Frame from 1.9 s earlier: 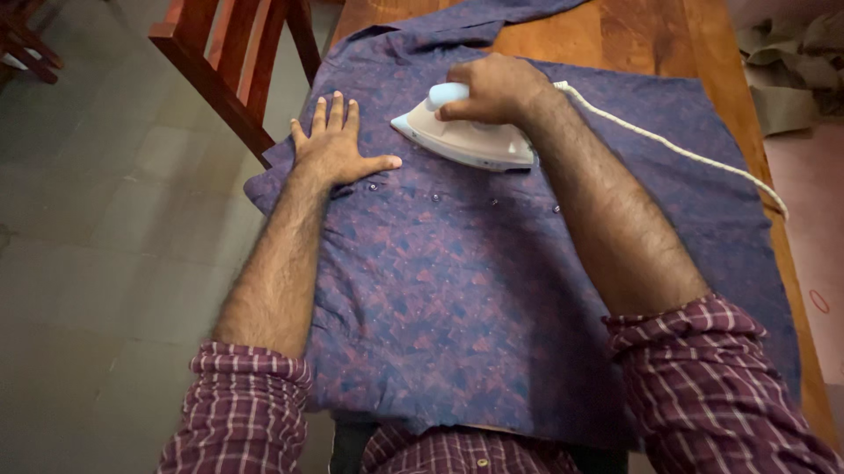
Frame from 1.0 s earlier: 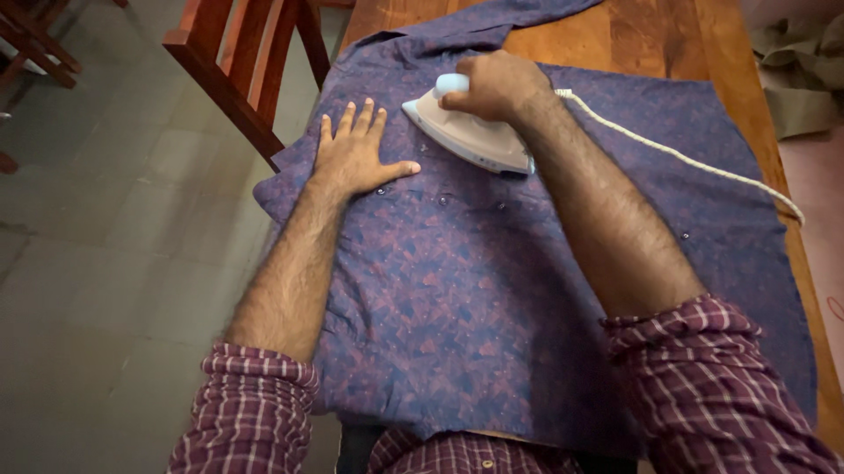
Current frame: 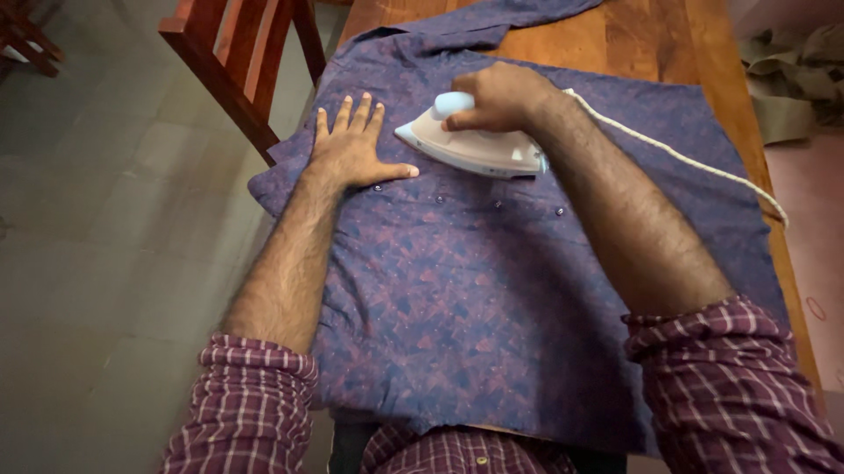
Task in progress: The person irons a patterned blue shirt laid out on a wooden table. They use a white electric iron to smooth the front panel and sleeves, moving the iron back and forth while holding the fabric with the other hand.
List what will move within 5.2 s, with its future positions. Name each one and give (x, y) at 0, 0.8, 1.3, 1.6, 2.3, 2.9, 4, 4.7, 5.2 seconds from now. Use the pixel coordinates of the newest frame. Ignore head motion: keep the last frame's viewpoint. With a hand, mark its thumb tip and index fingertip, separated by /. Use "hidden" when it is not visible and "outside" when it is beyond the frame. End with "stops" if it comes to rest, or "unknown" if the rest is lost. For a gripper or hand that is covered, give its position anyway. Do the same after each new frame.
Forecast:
white electric iron: (472, 142) (471, 128) (471, 141) (474, 145) (464, 134) (465, 139) (454, 136) (458, 151) (455, 139)
right hand: (447, 130)/(459, 104) (446, 98)/(468, 76) (449, 121)/(464, 94) (449, 129)/(461, 102) (439, 104)/(461, 87) (439, 119)/(454, 93) (429, 102)/(455, 86) (432, 135)/(446, 103) (429, 107)/(454, 90)

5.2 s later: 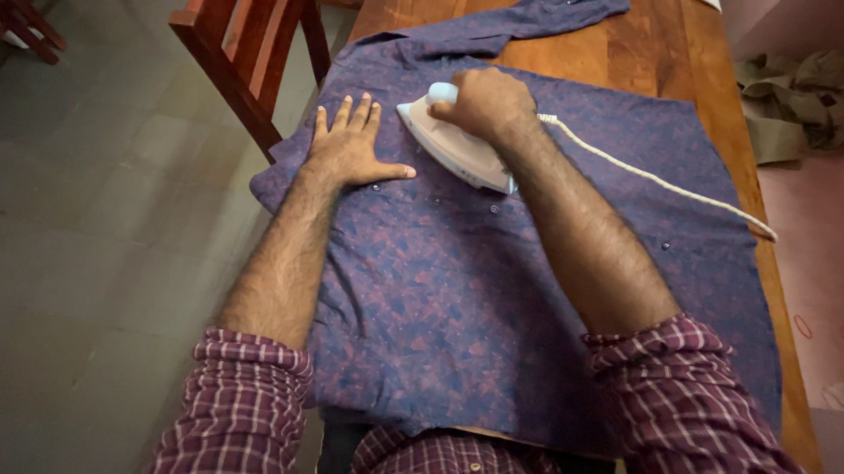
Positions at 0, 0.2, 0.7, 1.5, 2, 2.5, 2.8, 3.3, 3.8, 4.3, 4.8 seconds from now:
white electric iron: (456, 144) (457, 140) (460, 144) (469, 141) (469, 147) (464, 142) (464, 139) (463, 145) (461, 145) (460, 141) (465, 167)
left hand: (413, 179)/(373, 104) (413, 178)/(373, 104) (413, 179)/(373, 103) (413, 176)/(374, 104) (413, 178)/(374, 105) (412, 177)/(373, 104) (412, 177)/(373, 105) (413, 178)/(373, 104) (413, 176)/(372, 102) (407, 152)/(373, 103) (379, 134)/(371, 103)
right hand: (432, 111)/(457, 95) (434, 104)/(461, 89) (436, 119)/(457, 97) (446, 103)/(475, 86) (444, 125)/(462, 102) (440, 111)/(464, 95) (440, 100)/(470, 86) (437, 123)/(453, 95) (433, 123)/(452, 101) (435, 114)/(457, 93) (438, 154)/(454, 123)

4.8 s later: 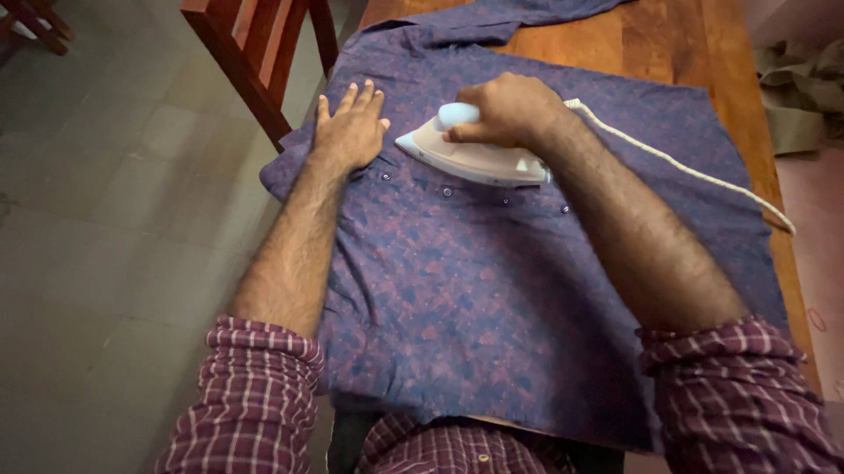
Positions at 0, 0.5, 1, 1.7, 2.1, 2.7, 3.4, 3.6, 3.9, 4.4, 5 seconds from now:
white electric iron: (473, 155) (502, 162) (572, 177) (666, 199) (704, 210) (723, 222) (731, 228) (733, 229) (741, 232) (712, 174) (462, 133)
left hand: (386, 122)/(378, 91) (407, 134)/(375, 85) (397, 126)/(376, 88) (396, 128)/(376, 88) (398, 127)/(377, 88) (402, 128)/(380, 87) (406, 129)/(386, 91) (408, 130)/(387, 91) (409, 131)/(389, 91) (411, 128)/(391, 89) (358, 102)/(358, 76)
right hand: (446, 142)/(462, 111) (478, 150)/(492, 120) (552, 161)/(562, 131) (653, 179)/(672, 147) (693, 188)/(721, 159) (713, 202)/(730, 177) (721, 206)/(740, 187) (723, 209)/(743, 193) (731, 213)/(756, 193) (706, 151)/(736, 138) (436, 114)/(452, 87)

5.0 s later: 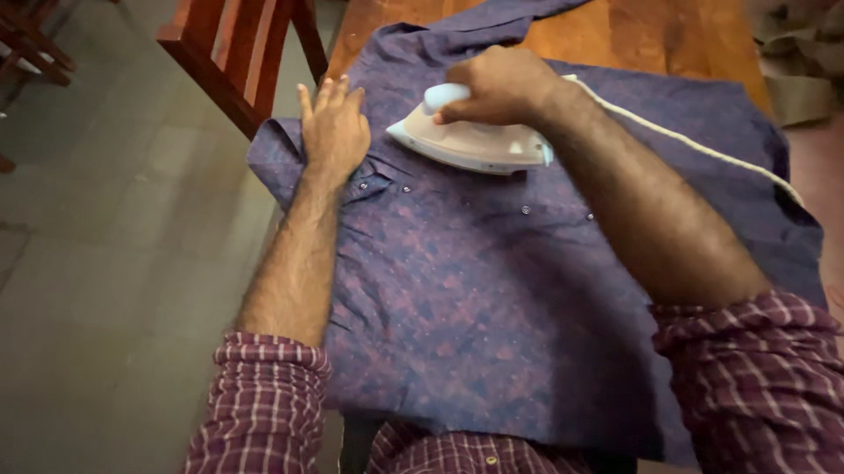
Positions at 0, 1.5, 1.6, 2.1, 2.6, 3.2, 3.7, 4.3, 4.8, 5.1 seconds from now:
white electric iron: (468, 138) (426, 130) (426, 136) (436, 150) (440, 155) (443, 158) (447, 160) (439, 155) (450, 163) (482, 165)
left hand: (361, 114)/(359, 87) (342, 111)/(337, 102) (344, 115)/(341, 103) (355, 135)/(351, 98) (356, 161)/(355, 113) (362, 171)/(354, 113) stops
right hand: (441, 122)/(455, 92) (398, 108)/(420, 78) (400, 120)/(417, 90) (408, 138)/(422, 106) (411, 145)/(424, 110) (415, 148)/(426, 114) (418, 152)/(426, 118) (408, 140)/(426, 110) (422, 153)/(437, 122) (457, 153)/(477, 123)

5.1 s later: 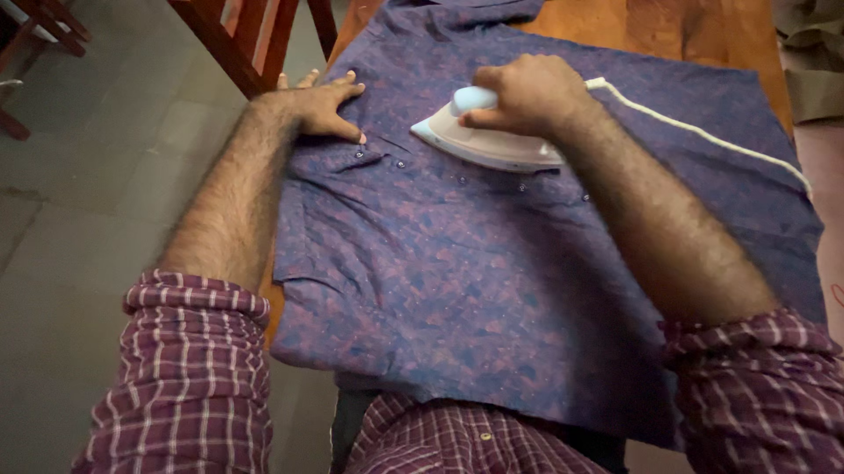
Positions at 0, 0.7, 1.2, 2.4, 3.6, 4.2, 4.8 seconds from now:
white electric iron: (488, 140) (589, 147) (656, 137) (562, 96) (765, 125) (663, 113) (633, 130)
left hand: (361, 147)/(360, 85) (360, 149)/(358, 86) (359, 149)/(356, 86) (461, 110)/(439, 64) stops
right hand: (463, 125)/(485, 95) (567, 125)/(592, 95) (642, 98)/(680, 82) (560, 50)/(579, 37) (778, 88)/(827, 57) (663, 76)/(685, 37) (640, 87)/(657, 50)

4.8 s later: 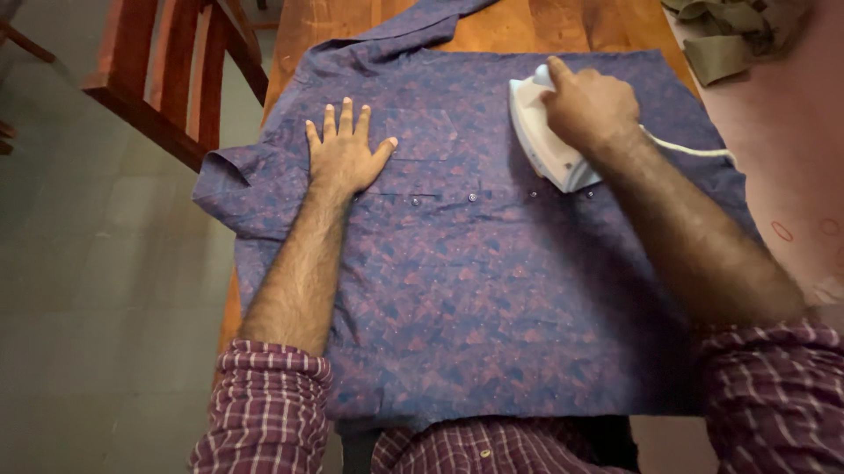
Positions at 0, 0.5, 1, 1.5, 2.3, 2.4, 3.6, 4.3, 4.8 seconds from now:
white electric iron: (551, 134) (658, 130) (671, 109) (560, 137) (597, 146) (616, 147) (682, 146) (584, 126) (529, 124)
right hand: (546, 96)/(554, 61) (662, 95)/(669, 59) (671, 74)/(684, 31) (555, 100)/(563, 57) (598, 110)/(607, 76) (617, 109)/(628, 77) (688, 118)/(698, 72) (586, 109)/(585, 61) (528, 99)/(527, 60)

